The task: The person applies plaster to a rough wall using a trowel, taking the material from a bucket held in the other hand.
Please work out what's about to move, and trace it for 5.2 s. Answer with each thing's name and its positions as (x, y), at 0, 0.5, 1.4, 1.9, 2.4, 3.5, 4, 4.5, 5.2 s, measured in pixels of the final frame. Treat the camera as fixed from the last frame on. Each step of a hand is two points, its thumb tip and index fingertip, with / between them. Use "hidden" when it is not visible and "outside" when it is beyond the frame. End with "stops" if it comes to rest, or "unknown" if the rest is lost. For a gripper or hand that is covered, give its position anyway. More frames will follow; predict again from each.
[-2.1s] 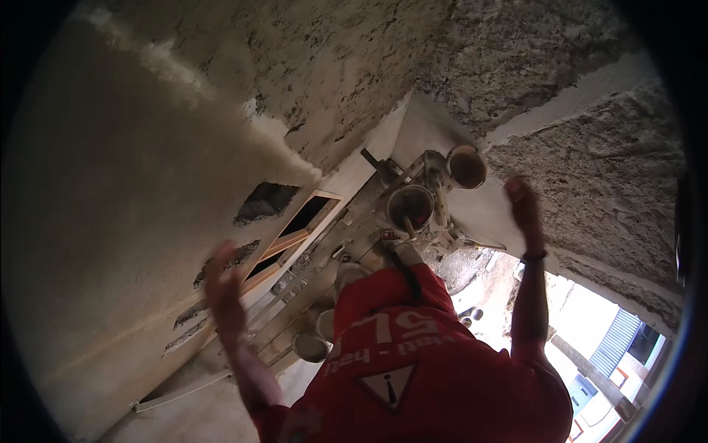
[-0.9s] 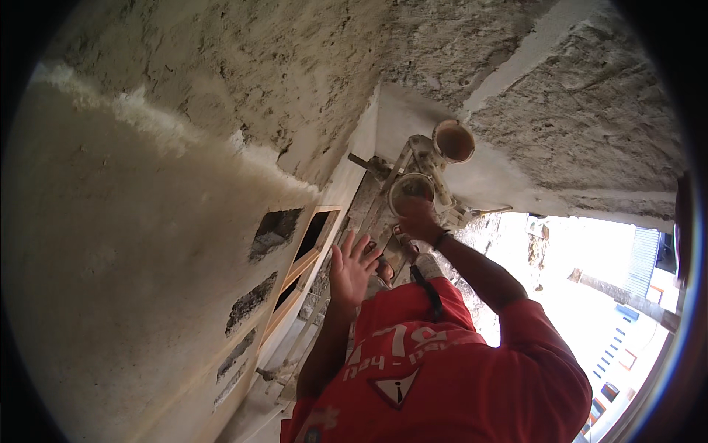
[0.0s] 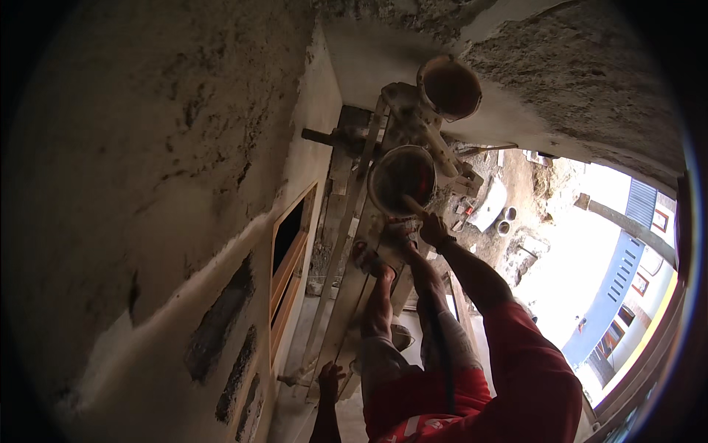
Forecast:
wooden-handled metal trowel: (406, 199) (401, 188) (397, 178) (394, 171) (399, 161) (407, 161) (399, 169) (401, 170) (403, 175)
left hand: (333, 363)/(331, 358) (325, 301)/(323, 297) (332, 284)/(329, 281) (344, 253)/(338, 250) (343, 257)/(339, 255) (346, 258)/(340, 255) (326, 289)/(323, 287) (336, 287)/(332, 284) (361, 189)/(353, 182)
right hand: (421, 217)/(422, 205) (407, 207)/(407, 195) (398, 180)/(401, 170) (393, 184)/(396, 176) (411, 183)/(414, 173) (410, 174)/(410, 167) (412, 184)/(409, 176) (413, 182)/(413, 180) (403, 188)/(404, 186)

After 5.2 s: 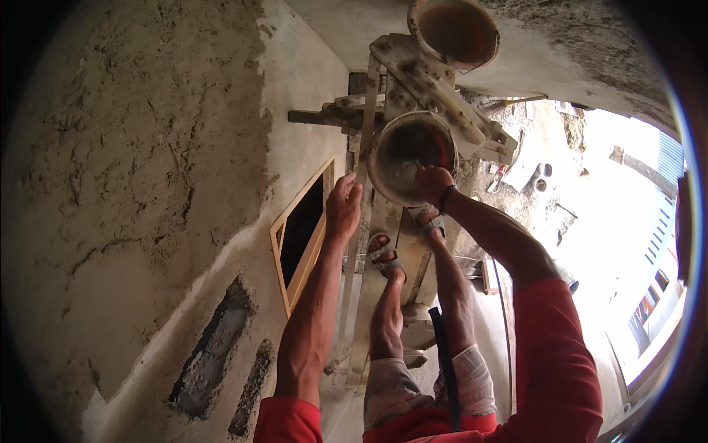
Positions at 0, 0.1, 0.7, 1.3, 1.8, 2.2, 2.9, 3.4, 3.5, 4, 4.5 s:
wooden-handled metal trowel: (415, 167) (414, 176) (415, 181) (431, 154) (446, 170) (410, 170) (407, 174) (415, 172) (407, 179) (498, 189) (194, 265)
left hand: (362, 196)/(353, 187) (370, 203)/(362, 194) (350, 302)/(344, 297) (355, 295)/(350, 288) (356, 307)/(353, 299) (338, 318)/(336, 311) (336, 323)/(333, 316) (336, 319)/(334, 312) (337, 321)/(334, 314) (320, 341)/(320, 331) (322, 369)/(321, 361)
right hand: (419, 181)/(421, 177) (425, 184)/(426, 179) (427, 188)/(430, 183) (437, 178)/(436, 176) (455, 188)/(452, 183) (410, 191)/(414, 188) (409, 203)/(413, 201) (421, 204)/(427, 199) (415, 210)/(418, 204) (442, 254)/(447, 221) (221, 326)/(216, 301)

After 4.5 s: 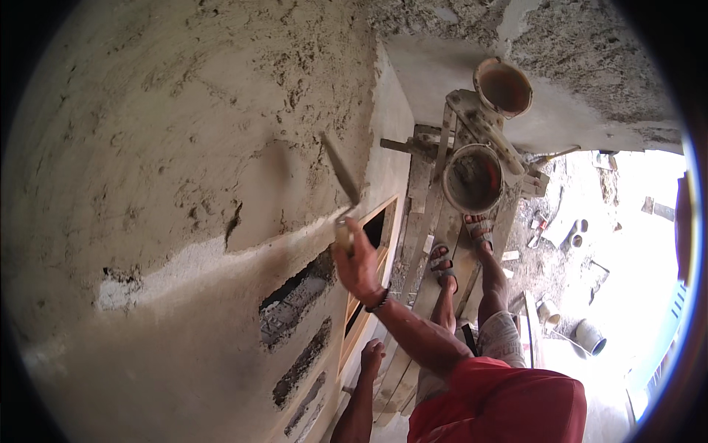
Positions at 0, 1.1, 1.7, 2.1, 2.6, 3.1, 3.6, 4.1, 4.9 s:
plaster bucket with wire handle: (472, 178) (472, 178) (472, 178) (472, 178) (472, 178) (470, 178) (481, 198) (481, 205) (470, 201)
wooden-handled metal trowel: (346, 184) (336, 190) (548, 167) (379, 236) (495, 190) (478, 188) (474, 206) (478, 215) (454, 227)
left hand: (381, 341)/(379, 337) (389, 330)/(388, 325) (384, 324)/(383, 318) (399, 327)/(399, 323) (442, 226)/(433, 220) (451, 173)/(448, 170) (456, 203)/(451, 198) (448, 226)/(441, 216) (427, 239)/(417, 218)
right hand: (344, 239)/(351, 216) (335, 239)/(335, 222) (482, 184)/(492, 172) (393, 292)/(394, 268) (506, 210)/(504, 199) (497, 198)/(495, 194) (483, 221)/(482, 215) (491, 237)/(486, 227) (473, 261)/(470, 252)

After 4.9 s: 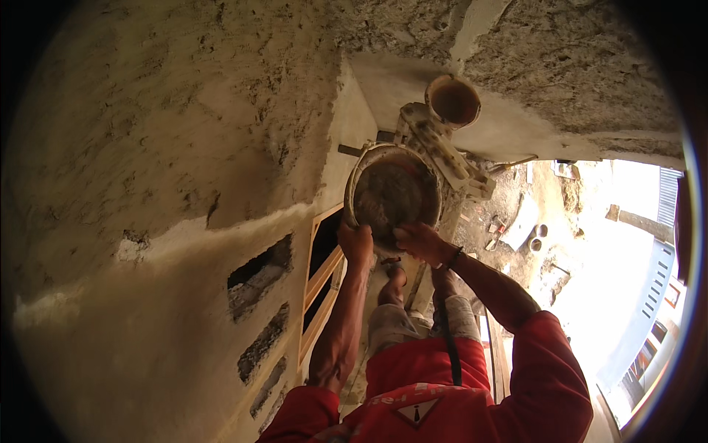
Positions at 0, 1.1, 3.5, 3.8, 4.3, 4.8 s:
plaster bucket with wire handle: (393, 197) (351, 226) (382, 177) (362, 197) (353, 254) (360, 278)
wooden-handled metal trowel: (385, 219) (438, 145) (392, 197) (408, 129) (347, 111) (350, 130)
left hand: (363, 229)/(356, 213) (345, 258)/(334, 244) (365, 219)/(354, 206) (353, 239)/(340, 226) (347, 297)/(335, 289) (357, 318)/(347, 314)
right hand: (402, 246)/(400, 239) (442, 188)/(438, 173) (415, 223)/(411, 217) (427, 170)/(418, 161) (336, 144)/(341, 137) (342, 151)/(343, 149)

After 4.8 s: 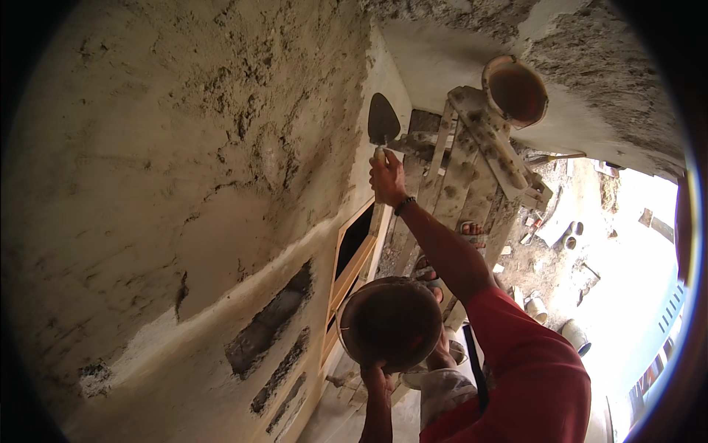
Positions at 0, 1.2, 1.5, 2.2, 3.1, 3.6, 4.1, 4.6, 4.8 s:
plaster bucket with wire handle: (391, 324) (381, 323) (386, 319) (377, 326) (469, 270) (485, 260) (463, 250) (445, 247) (443, 237)
wooden-handled metal trowel: (383, 128) (302, 200) (442, 173) (310, 241) (481, 288) (478, 280) (470, 272) (441, 275) (451, 259)
left hand: (383, 359)/(372, 352) (375, 358)/(363, 348) (375, 354)/(364, 345) (364, 356)/(353, 343) (421, 302)/(415, 269) (435, 281)/(433, 255) (416, 284)/(409, 255) (411, 289)/(398, 260) (410, 281)/(400, 261)
right hand: (372, 159)/(373, 154) (308, 255)/(298, 242) (429, 248)/(420, 218) (321, 320)/(327, 284) (519, 307)/(514, 291) (505, 297)/(498, 283) (507, 285)/(507, 281) (471, 304)/(470, 299) (476, 292)/(474, 284)

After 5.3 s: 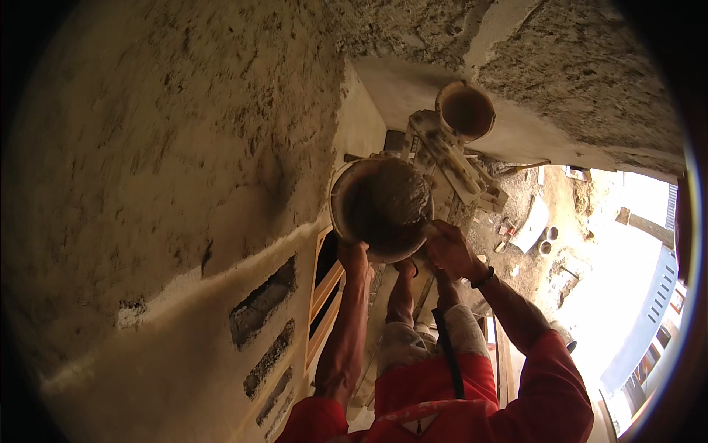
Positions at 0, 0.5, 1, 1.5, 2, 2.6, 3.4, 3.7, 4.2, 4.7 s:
plaster bucket with wire handle: (382, 209) (362, 245) (360, 234) (364, 228) (353, 242) (365, 238) (372, 213) (384, 187) (392, 182) (395, 179)
wooden-handled metal trowel: (407, 204) (447, 111) (359, 109) (355, 112) (333, 133) (409, 125) (390, 124) (408, 171) (404, 185) (400, 193)
left hand: (362, 242)/(356, 235) (355, 274)/(342, 264) (358, 263)/(346, 256) (359, 259)/(348, 251) (351, 270)/(340, 262) (364, 267)/(355, 257) (367, 240)/(358, 235) (378, 212)/(369, 204) (380, 200)/(372, 190) (381, 196)/(374, 186)
right hand: (430, 233)/(425, 236) (427, 136)/(426, 133) (353, 146)/(358, 132) (350, 138)/(349, 131) (332, 161)/(331, 150) (410, 144)/(404, 136) (394, 158)/(394, 143) (437, 180)/(427, 170) (428, 187)/(423, 183) (414, 197)/(414, 198)

